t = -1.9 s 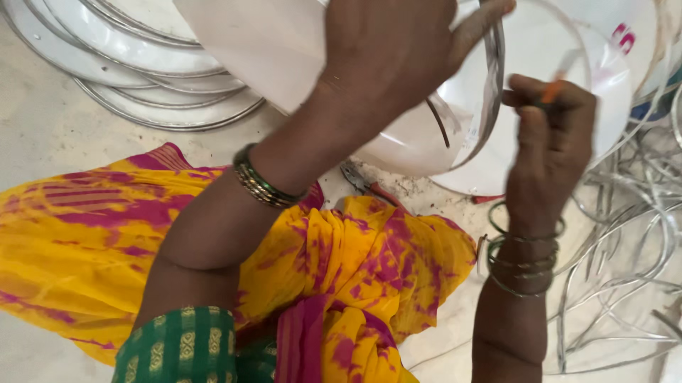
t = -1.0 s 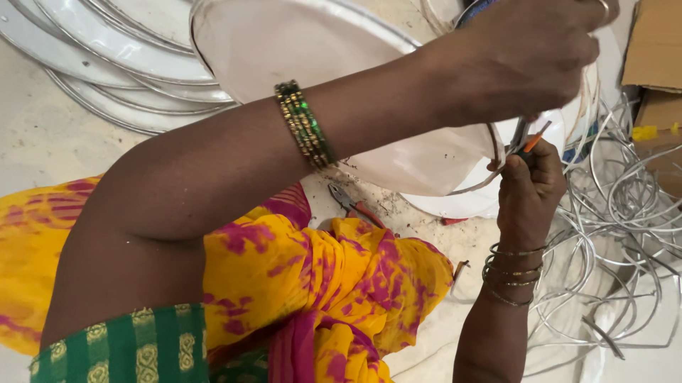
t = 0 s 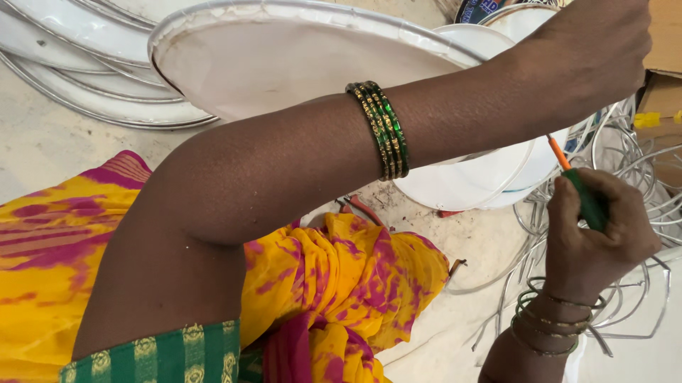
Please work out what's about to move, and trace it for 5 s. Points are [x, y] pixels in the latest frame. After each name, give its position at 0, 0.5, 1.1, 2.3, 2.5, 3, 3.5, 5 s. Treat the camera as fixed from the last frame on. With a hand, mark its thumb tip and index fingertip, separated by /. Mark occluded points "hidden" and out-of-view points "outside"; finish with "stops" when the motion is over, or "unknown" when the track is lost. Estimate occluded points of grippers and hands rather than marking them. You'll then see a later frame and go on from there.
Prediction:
green and orange screwdriver: [572, 178] [558, 172] [580, 138] [557, 200] [538, 236] [641, 206] [558, 151] [536, 169]
translucent white drumhead with black logo: [330, 77] [335, 80] [328, 79] [363, 135] [376, 158] [388, 142] [360, 129] [479, 84]
curved aluminium rim strip: [458, 48] [468, 59] hidden [512, 121] [507, 147] outside outside [609, 68]
left hand: [567, 63]/[557, 70] [578, 75]/[575, 74] [565, 86]/[615, 46] [543, 62]/[536, 64] [519, 91]/[533, 88] [519, 114]/[538, 109] [525, 121]/[547, 103] [532, 155]/[571, 83]
right hand: [568, 185]/[580, 185] [557, 176]/[557, 169] [558, 136]/[584, 130] [542, 216]/[546, 191] [527, 254]/[522, 223] [612, 219]/[600, 207] [502, 156]/[516, 156] [515, 144]/[503, 117]

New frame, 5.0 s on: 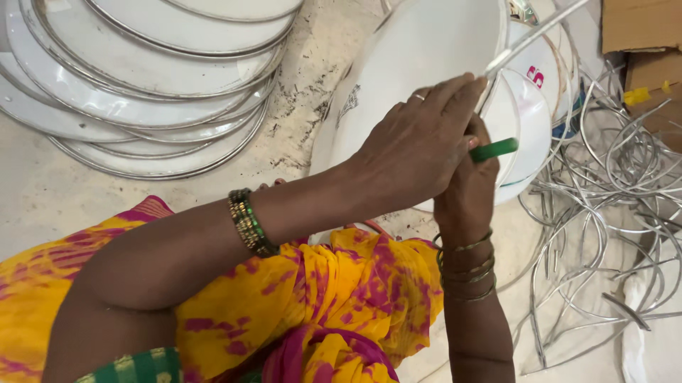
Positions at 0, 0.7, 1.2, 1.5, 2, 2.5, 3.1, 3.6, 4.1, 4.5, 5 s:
green and orange screwdriver: [485, 152] [572, 222] [482, 191] [425, 317] [535, 113] outside outside outside [367, 11] [367, 22] [368, 8]
translucent white drumhead with black logo: [410, 90] [427, 112] [397, 191] [373, 165] [314, 201] [335, 230] [310, 233] [305, 234] [317, 232] [312, 233] [317, 226]
curved aluminium rim strip: [511, 53] outside [399, 3] [187, 4] outside [72, 58] outside outside outside outside outside
left hand: [470, 140]/[478, 73] [517, 8]/outside [424, 15]/[361, 19] outside/[289, 2] outside outside/[193, 26] outside outside outside outside outside
right hand: [458, 134]/[447, 113] [531, 169]/[525, 147] [465, 184]/[472, 138] [400, 294]/[398, 228] [499, 88]/[491, 62] outside outside outside outside outside outside

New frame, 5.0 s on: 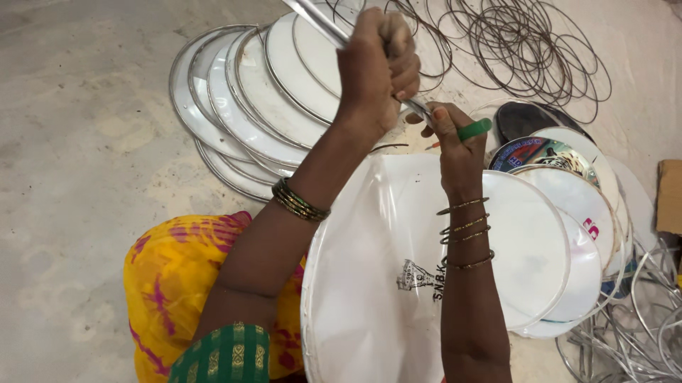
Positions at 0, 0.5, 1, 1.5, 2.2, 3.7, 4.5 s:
green and orange screwdriver: [464, 133] [457, 134] [461, 158] [452, 146] [455, 159] outside outside
translucent white drumhead with black logo: [384, 271] [371, 276] [364, 277] [362, 259] [376, 264] [418, 147] [444, 229]
curved aluminium rim strip: [410, 103] [431, 104] [427, 103] [402, 95] [423, 129] [514, 61] [551, 131]
left hand: [378, 7]/[389, 48] outside/[457, 23] outside/[444, 32] outside/[396, 17] [459, 72]/[453, 90] [542, 60]/[535, 41] [588, 138]/[578, 110]
right hand: [438, 109]/[422, 110] [441, 109]/[426, 128] [438, 124]/[425, 133] [433, 124]/[411, 120] [426, 144]/[449, 131] outside outside

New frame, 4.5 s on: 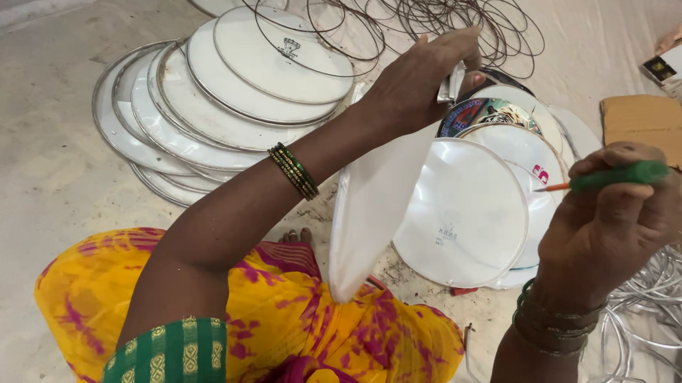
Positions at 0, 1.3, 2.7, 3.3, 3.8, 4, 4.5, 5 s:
green and orange screwdriver: [597, 181] [494, 148] [453, 161] [484, 188] [472, 203] [475, 216] [494, 219] [577, 236]
translucent white drumhead with black logo: [378, 197] [359, 208] [358, 212] [389, 209] [392, 212] [392, 218] [389, 225] [389, 225]
curved aluminium rim strip: [453, 83] [440, 102] [434, 123] [430, 110] [422, 130] [422, 146] [420, 162] [422, 155]
left hand: [485, 83]/[471, 59] [448, 99]/[436, 87] [417, 115]/[425, 91] [430, 75]/[429, 50] [431, 81]/[407, 112] [433, 96]/[407, 123] [433, 117]/[402, 133] [433, 102]/[410, 129]
right hand: [634, 187]/[613, 180] [508, 168]/[537, 178] [445, 172]/[455, 148] [470, 190]/[481, 166] [460, 205]/[471, 179] [467, 226]/[473, 197] [490, 235]/[473, 207] [543, 254]/[535, 230]

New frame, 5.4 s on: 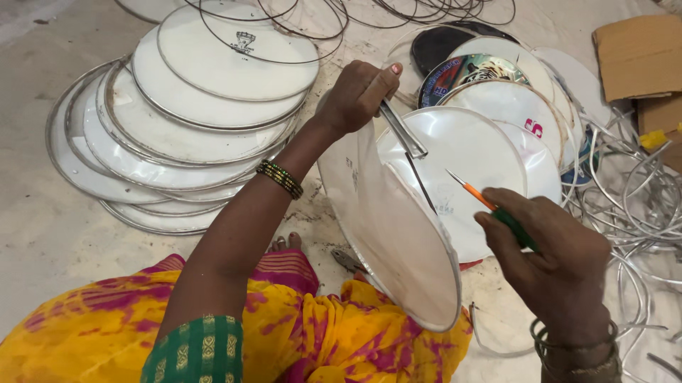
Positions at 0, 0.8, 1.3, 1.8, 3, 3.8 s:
green and orange screwdriver: [497, 212] [482, 182] [470, 165] [439, 138] [475, 165] [498, 156]
translucent white drumhead with black logo: [391, 226] [390, 220] [393, 211] [389, 198] [408, 223] [399, 207]
curved aluminium rim strip: [396, 124] [402, 126] [406, 119] [394, 103] [389, 139] [421, 141]
left hand: [394, 64]/[374, 103] [390, 67]/[376, 110] [392, 68]/[369, 113] [374, 65]/[358, 108] [380, 99]/[354, 133] [440, 163]/[423, 138]
right hand: [481, 219]/[492, 194] [470, 189]/[476, 166] [464, 173]/[465, 153] [430, 153]/[442, 130] [468, 188]/[446, 151] [491, 168]/[488, 146]

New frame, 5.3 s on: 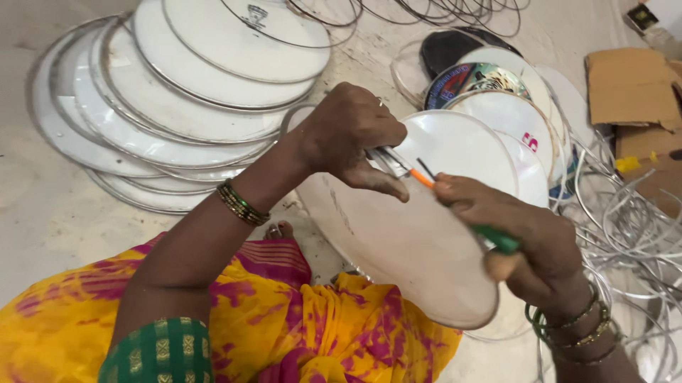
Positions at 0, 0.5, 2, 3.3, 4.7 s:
green and orange screwdriver: [469, 216] [498, 240] [548, 196] [470, 191] [575, 127]
translucent white drumhead with black logo: [400, 229] [406, 243] [377, 242] [366, 234] [379, 235]
curved aluminium rim strip: [384, 156] [377, 156] [404, 145] [382, 126] [417, 150]
left hand: [405, 202]/[363, 147] [391, 204]/[356, 143] [411, 113]/[393, 128] [377, 65]/[354, 104] [418, 103]/[385, 132]
right hand: [492, 267]/[459, 209] [537, 279]/[448, 226] [574, 188]/[497, 192] [492, 227]/[491, 192] [478, 128]/[457, 145]

